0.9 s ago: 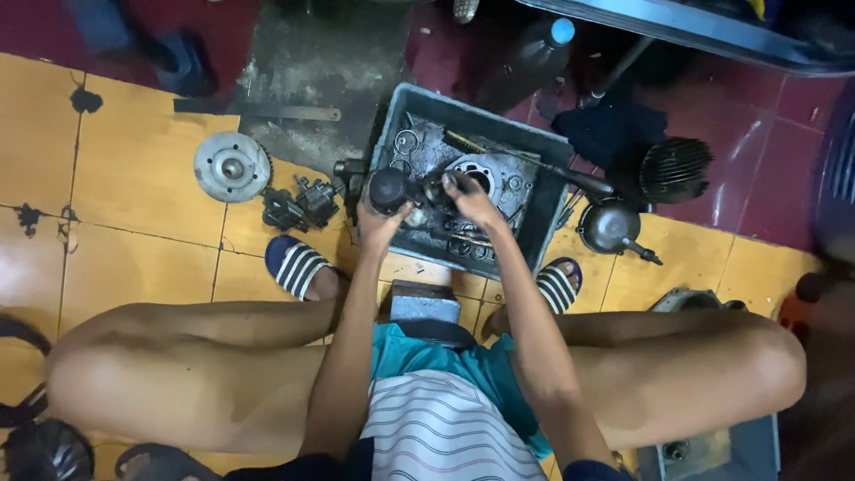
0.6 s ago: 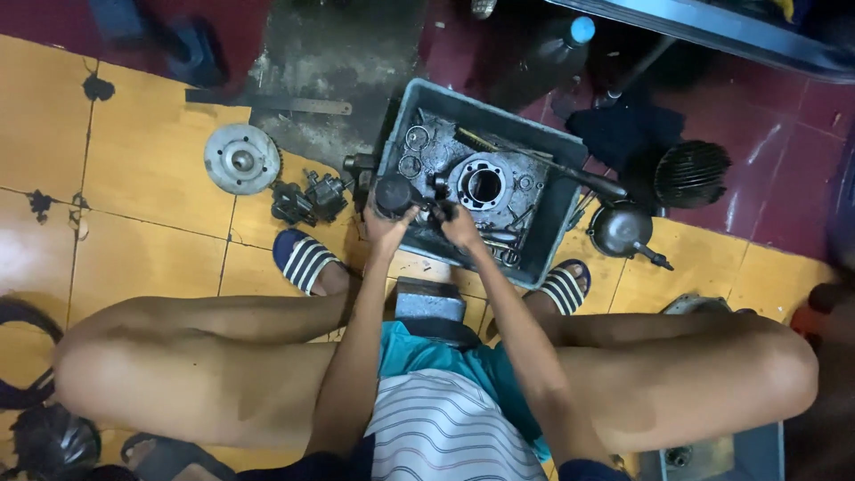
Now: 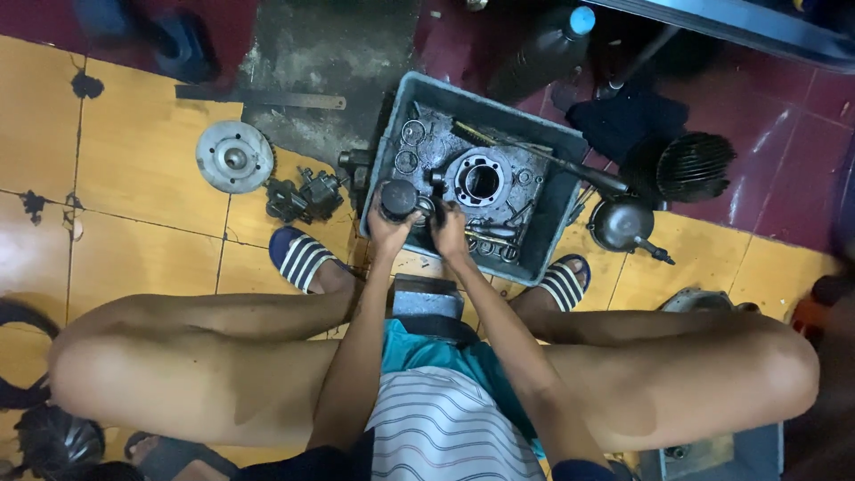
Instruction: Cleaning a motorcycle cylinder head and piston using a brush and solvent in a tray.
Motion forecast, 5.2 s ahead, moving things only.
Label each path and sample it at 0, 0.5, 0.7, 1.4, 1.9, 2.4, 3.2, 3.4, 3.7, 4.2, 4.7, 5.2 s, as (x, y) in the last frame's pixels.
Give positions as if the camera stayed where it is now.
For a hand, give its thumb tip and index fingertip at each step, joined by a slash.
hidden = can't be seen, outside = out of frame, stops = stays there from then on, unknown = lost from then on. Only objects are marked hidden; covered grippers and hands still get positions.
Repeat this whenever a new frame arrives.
dark metal piston with wrist pin: (398, 200) (407, 184) (428, 173) (511, 167) (486, 182) (489, 182) (503, 170) (503, 168) (502, 165) (495, 184) stops
left hand: (422, 211)/(384, 187) (434, 187)/(397, 175) (452, 162)/(411, 157) (507, 119)/(502, 140) (483, 139)/(478, 138) (501, 149)/(500, 153) (544, 183)/(486, 158) (547, 175)/(493, 156) (543, 169)/(488, 148) (521, 140)/(494, 152) (509, 145)/(496, 155) (507, 141)/(493, 151)
right hand: (429, 213)/(432, 200) (442, 193)/(441, 175) (459, 176)/(451, 171) (567, 140)/(560, 165) (533, 198)/(543, 204) (533, 199)/(521, 221) (528, 192)/(547, 189) (526, 188)/(542, 186) (514, 184)/(533, 178) (508, 202)/(529, 140) (496, 199)/(522, 129) (497, 185)/(515, 132)

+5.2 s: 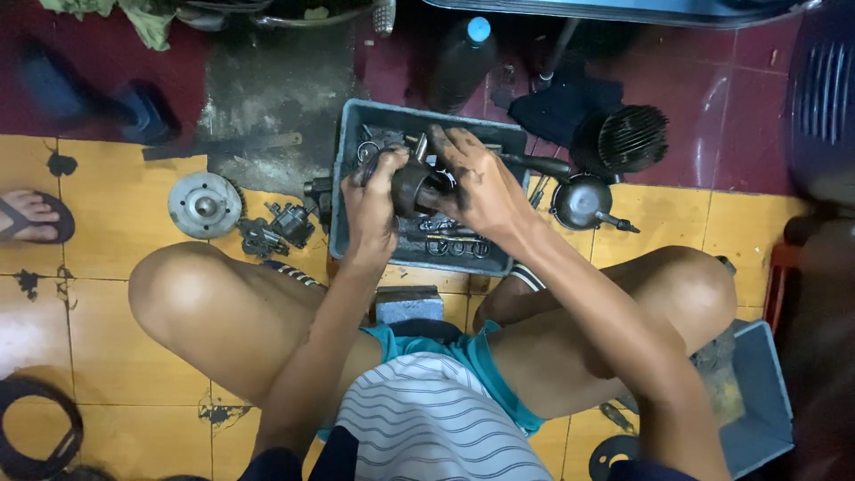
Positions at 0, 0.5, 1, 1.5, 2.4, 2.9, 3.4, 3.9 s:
dark metal piston with wrist pin: (415, 188) (417, 189) (414, 190) (406, 191) (413, 191) (413, 196) (412, 179) (374, 175)
left hand: (414, 148)/(407, 158) (412, 148)/(408, 157) (404, 154)/(405, 160) (400, 153)/(402, 157) (402, 154)/(405, 159) (404, 160)/(409, 160) (392, 144)/(415, 143) (390, 152)/(370, 172)
right hand: (421, 187)/(425, 139) (420, 182)/(423, 139) (417, 196)/(426, 143) (416, 216)/(423, 143) (405, 228)/(425, 146) (406, 234)/(423, 150) (419, 220)/(439, 122) (441, 177)/(448, 163)

